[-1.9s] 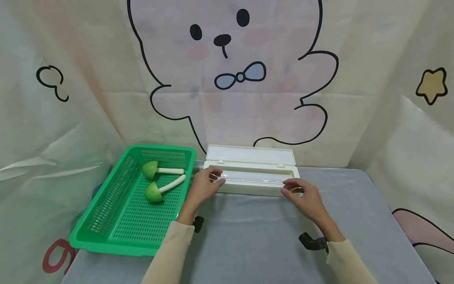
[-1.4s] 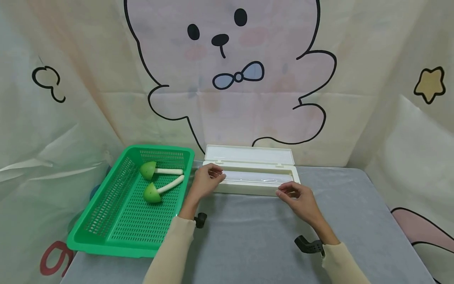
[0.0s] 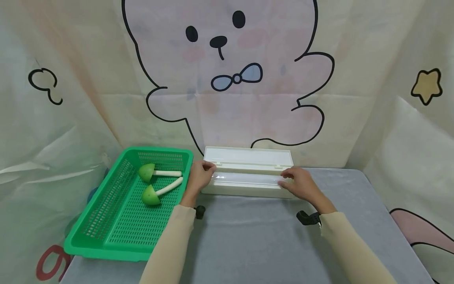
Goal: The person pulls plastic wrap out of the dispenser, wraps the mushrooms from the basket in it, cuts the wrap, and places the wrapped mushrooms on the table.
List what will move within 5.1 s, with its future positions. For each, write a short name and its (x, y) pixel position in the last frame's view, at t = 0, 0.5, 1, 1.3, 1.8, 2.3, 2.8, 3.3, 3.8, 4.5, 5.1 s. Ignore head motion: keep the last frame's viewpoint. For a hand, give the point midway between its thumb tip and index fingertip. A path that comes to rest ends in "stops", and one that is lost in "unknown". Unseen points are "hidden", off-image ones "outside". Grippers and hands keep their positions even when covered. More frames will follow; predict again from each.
clear plastic wrap: (248, 177) (247, 175) (248, 173) (249, 174) (250, 173) (251, 169) (252, 163) (253, 158) (254, 153) (255, 149) (254, 168)
left hand: (218, 167) (217, 165) (217, 163) (218, 163) (220, 165) (218, 160) (217, 152) (216, 144) (216, 136) (214, 130) (211, 156)
right hand: (283, 180) (284, 181) (288, 173) (290, 175) (290, 174) (291, 165) (294, 159) (299, 150) (302, 142) (309, 138) (304, 167)

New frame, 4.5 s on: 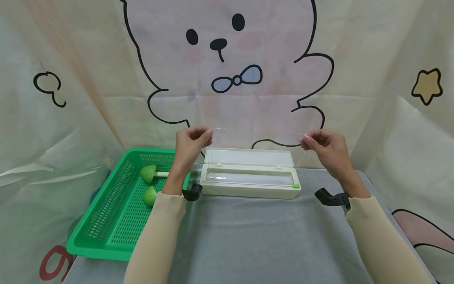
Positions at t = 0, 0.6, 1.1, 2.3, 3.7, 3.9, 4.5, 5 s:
clear plastic wrap: (255, 150) (254, 169) (252, 188) (251, 230) (249, 226) stops
left hand: (214, 131) (212, 156) (212, 187) (223, 237) (204, 193) (177, 177) (155, 176) (153, 187)
right hand: (308, 139) (304, 167) (301, 199) (290, 243) (284, 229) stops

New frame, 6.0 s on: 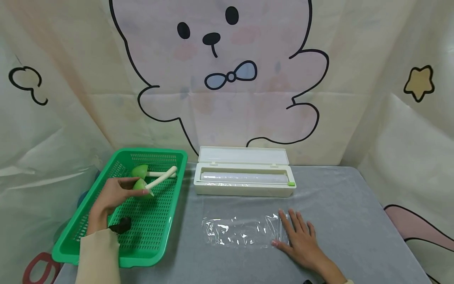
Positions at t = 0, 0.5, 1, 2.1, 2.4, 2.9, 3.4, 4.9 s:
clear plastic wrap: (243, 227) (243, 227) (243, 227) (243, 227) (243, 227) (250, 223) (250, 214) (250, 199)
green-capped mushroom with curved stem: (151, 185) (164, 173) (223, 189) (246, 211) (246, 211) (245, 211) (245, 211) (246, 201)
left hand: (145, 186) (159, 176) (219, 192) (244, 212) (242, 212) (218, 243) (215, 226) (210, 187)
right hand: (280, 228) (279, 227) (280, 228) (282, 227) (282, 235) (284, 239) (288, 227) (289, 192)

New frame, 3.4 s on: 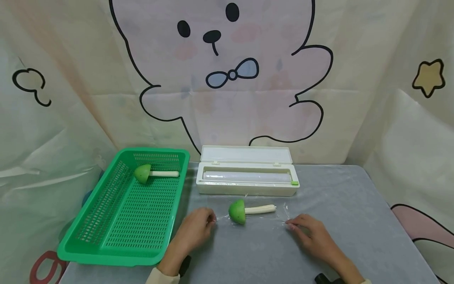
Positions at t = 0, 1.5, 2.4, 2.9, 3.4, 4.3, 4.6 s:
clear plastic wrap: (251, 214) (251, 199) (252, 190) (252, 181) (252, 171) (256, 168) (257, 182)
green-capped mushroom with curved stem: (248, 211) (248, 201) (249, 191) (250, 182) (251, 170) (255, 167) (256, 184)
left hand: (217, 226) (212, 186) (214, 182) (213, 171) (213, 160) (212, 154) (212, 169)
right hand: (292, 227) (292, 192) (295, 186) (296, 173) (299, 161) (305, 157) (305, 174)

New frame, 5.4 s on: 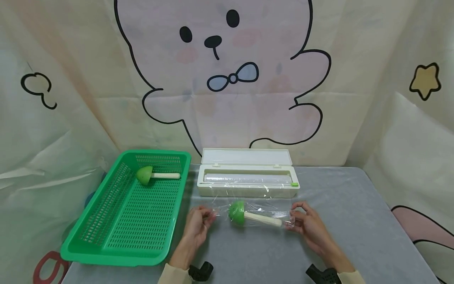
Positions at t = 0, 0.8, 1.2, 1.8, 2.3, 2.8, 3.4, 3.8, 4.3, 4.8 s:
clear plastic wrap: (253, 215) (253, 214) (252, 215) (254, 205) (252, 199) (253, 189) (253, 172) (254, 171) (255, 195) (254, 206)
green-capped mushroom with curved stem: (250, 216) (249, 218) (248, 219) (250, 203) (247, 197) (248, 186) (248, 168) (249, 166) (249, 191) (249, 203)
left hand: (212, 209) (231, 217) (229, 220) (229, 207) (227, 199) (228, 184) (225, 167) (225, 166) (225, 190) (223, 202)
right hand: (294, 211) (281, 219) (278, 224) (286, 204) (282, 198) (285, 181) (287, 165) (290, 164) (292, 191) (280, 208)

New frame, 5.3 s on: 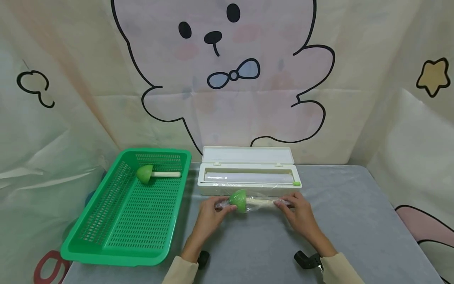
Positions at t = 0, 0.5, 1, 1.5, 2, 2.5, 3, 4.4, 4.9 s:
left hand: (236, 204) (233, 198) (232, 199) (232, 205) (231, 209) (231, 208) (231, 208) (240, 181) (277, 174)
right hand: (280, 204) (282, 200) (277, 202) (274, 206) (277, 208) (281, 209) (281, 208) (289, 181) (290, 182)

